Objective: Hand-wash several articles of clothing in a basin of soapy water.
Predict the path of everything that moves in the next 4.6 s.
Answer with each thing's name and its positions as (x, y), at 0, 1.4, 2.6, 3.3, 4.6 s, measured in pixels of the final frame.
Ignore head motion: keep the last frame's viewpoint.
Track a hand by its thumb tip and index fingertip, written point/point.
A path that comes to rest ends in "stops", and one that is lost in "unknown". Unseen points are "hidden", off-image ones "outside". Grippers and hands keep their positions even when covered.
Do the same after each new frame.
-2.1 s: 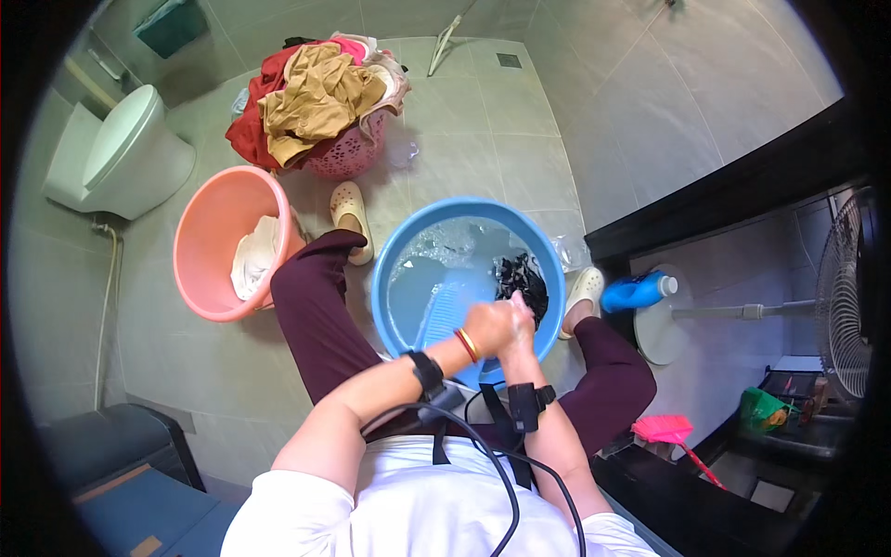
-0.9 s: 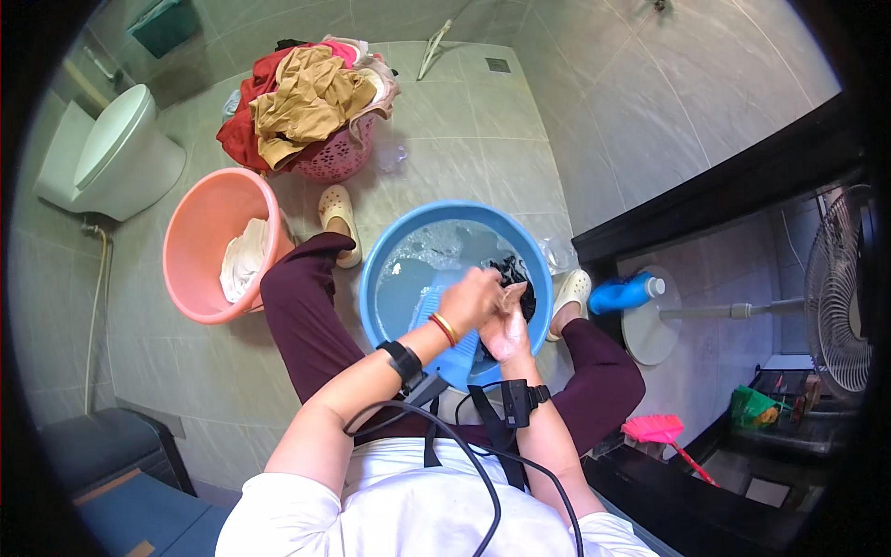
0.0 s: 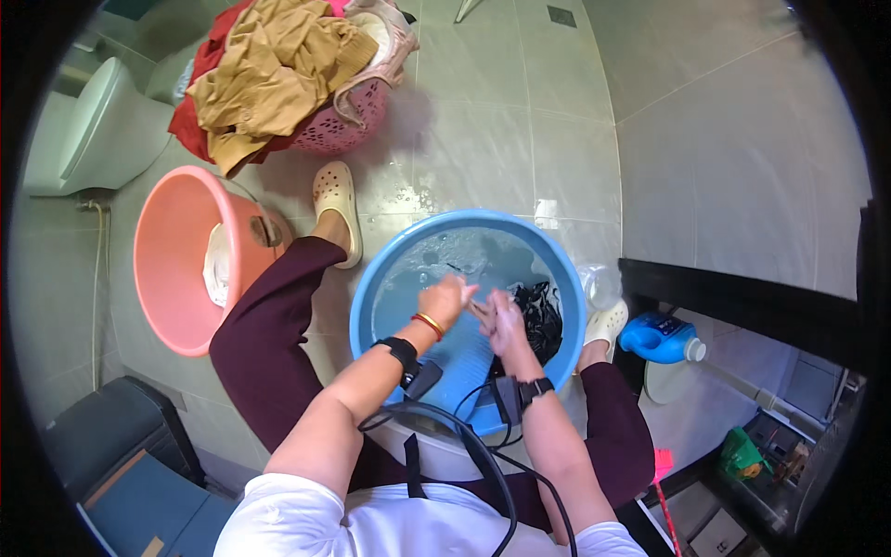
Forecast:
small beige garment: (477, 308) (473, 280) (468, 281) (492, 287) (528, 325)
left hand: (471, 291)/(463, 288) (460, 282)/(464, 267) (454, 280)/(448, 274) (487, 271)/(482, 264) (526, 324)/(527, 316)
right hand: (495, 289)/(489, 298) (489, 277)/(491, 271) (486, 284)/(488, 282) (494, 273)/(485, 277) (529, 306)/(517, 309)

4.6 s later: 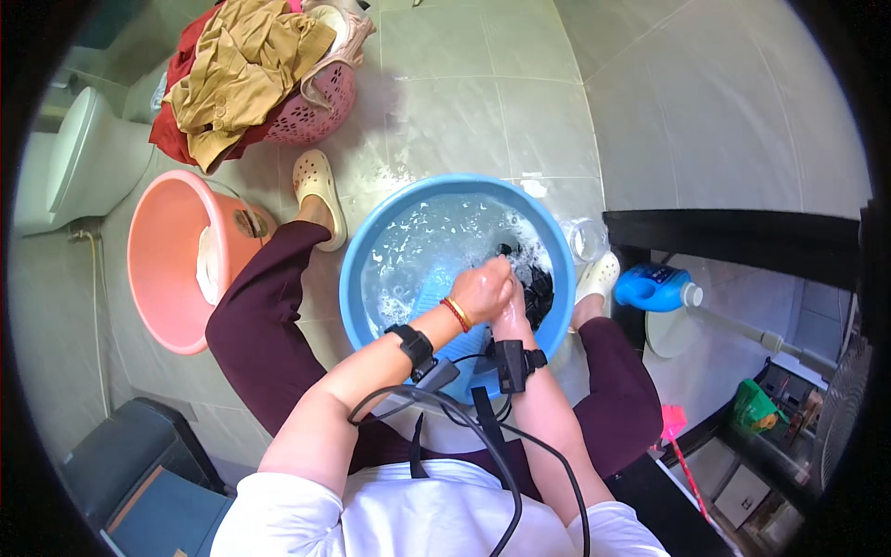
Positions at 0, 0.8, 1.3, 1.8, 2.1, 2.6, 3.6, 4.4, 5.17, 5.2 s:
small beige garment: (510, 281) (526, 278) (536, 273) (545, 268) (548, 267) (523, 274) (514, 288) (466, 300) hidden hidden
black trousers: (533, 290) (533, 290) (533, 290) (533, 290) (533, 290) (533, 290) (533, 290) (533, 290) (512, 302) (512, 300)
left hand: (507, 279)/(506, 272) (529, 331)/(539, 283) (516, 294)/(516, 271) (500, 354)/(521, 340) (511, 384)/(529, 369) (505, 425)/(528, 416) (432, 253)/(455, 254) (452, 242)/(462, 236) (187, 235)/(176, 202) (198, 223)/(188, 189)
right hand: (509, 262)/(496, 267) (552, 275)/(536, 294) (525, 264)/(510, 279) (578, 265)/(563, 271) (579, 263)/(565, 268) (562, 265)/(539, 274) (530, 279)/(527, 303) (483, 315)/(461, 302) (508, 298)/(540, 276) (508, 297)/(542, 277)

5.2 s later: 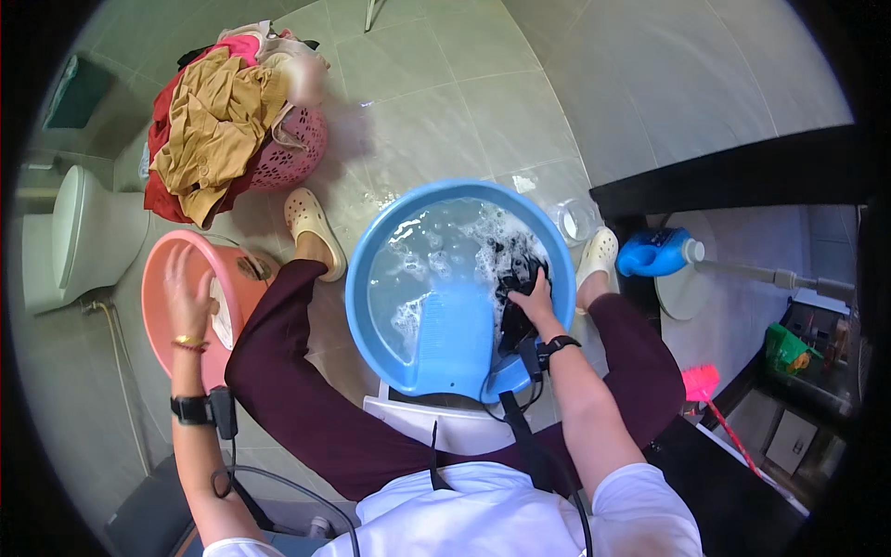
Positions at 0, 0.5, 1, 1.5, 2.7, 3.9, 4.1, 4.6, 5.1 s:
black trousers: (518, 295) (516, 250) (520, 251) (503, 289) (475, 269) (453, 303) (462, 298) (461, 264) (465, 258)
left hand: (204, 275)/(190, 246) (491, 303)/(507, 270) (478, 279)/(473, 268) (487, 321)/(490, 297) (459, 304)/(446, 271) (379, 289)/(370, 280) (398, 293)/(382, 267) (443, 266)/(431, 250) (413, 272)/(419, 264)
right hand: (511, 293)/(541, 266) (492, 323)/(501, 280) (493, 284)/(507, 271) (503, 292)/(502, 271) (485, 300)/(509, 264) (503, 358)/(504, 349) (499, 318)/(501, 304) (470, 277)/(481, 253) (501, 296)/(493, 289)

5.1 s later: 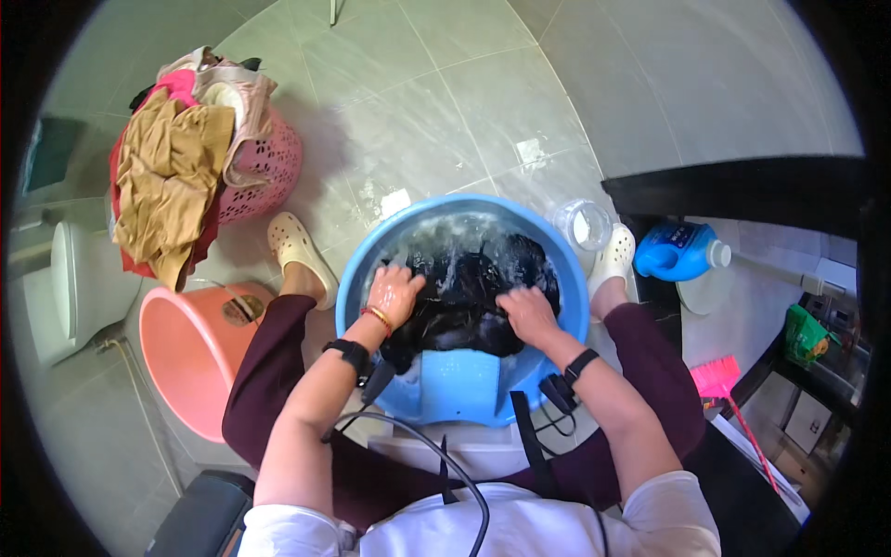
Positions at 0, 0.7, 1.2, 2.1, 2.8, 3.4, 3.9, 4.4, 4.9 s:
black trousers: (459, 301) (483, 308) (471, 316) (445, 327) (460, 323) (457, 317) (467, 317) (474, 327) (526, 385)
left hand: (411, 292)/(417, 283) (477, 267)/(452, 254) (420, 260)/(417, 252) (416, 445)/(428, 421) (348, 332)/(350, 321) (375, 358)/(383, 346) (447, 364)/(441, 341) (495, 363)/(486, 339) (477, 365)/(445, 295)
right hand: (511, 311)/(502, 304) (504, 304)/(516, 287) (492, 273)/(502, 254) (482, 298)/(490, 278) (583, 317)/(572, 305) (535, 358)/(534, 343) (530, 334)/(531, 330) (498, 360)/(492, 341) (569, 464)/(573, 401)

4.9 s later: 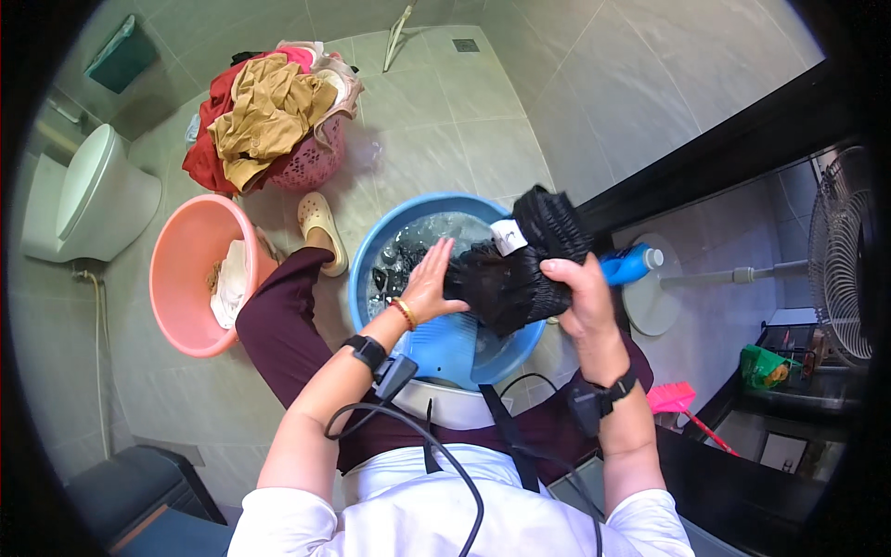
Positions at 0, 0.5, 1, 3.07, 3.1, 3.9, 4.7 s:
black trousers: (508, 276) (622, 189) (470, 299) (484, 307) (485, 305) (473, 311) (451, 303)
left hand: (463, 305)/(448, 240) (486, 229)/(493, 216) (450, 302)/(451, 291) (440, 298)/(438, 284) (442, 293)/(441, 276) (434, 335)/(437, 324) (414, 302)/(400, 303)
right hand: (548, 265)/(541, 223) (767, 185)/(759, 152) (514, 330)/(520, 323) (450, 303)/(452, 286) (452, 300)/(453, 282) (446, 335)/(446, 324) (487, 313)/(493, 311)

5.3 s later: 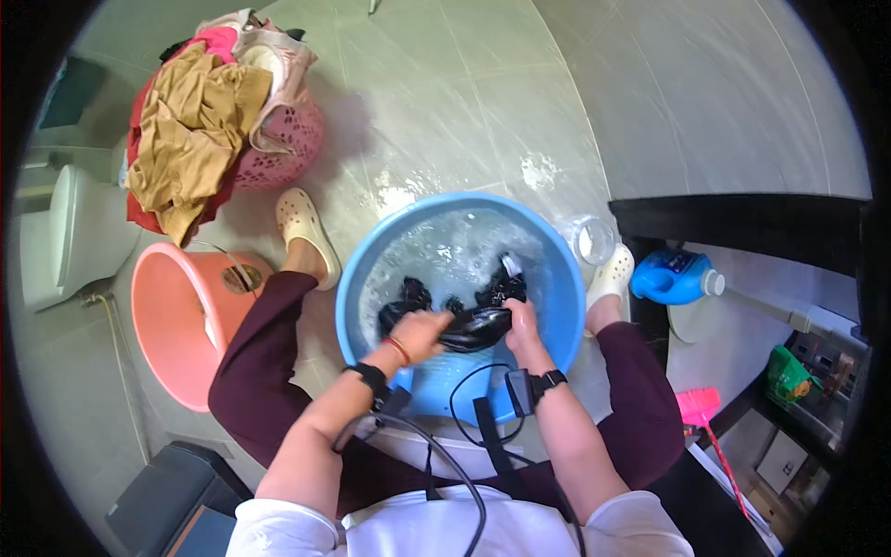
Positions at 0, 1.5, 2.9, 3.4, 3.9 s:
black trousers: (469, 323) (458, 333) (435, 319) (472, 298) (446, 270)
left hand: (445, 347)/(449, 320) (471, 332)/(467, 304) (459, 338)/(458, 313) (428, 295)/(426, 285) (424, 262)/(431, 252)
right hand: (501, 305)/(500, 290) (475, 327)/(487, 307) (465, 343)/(468, 315) (505, 319)/(514, 288) (475, 286)/(479, 265)

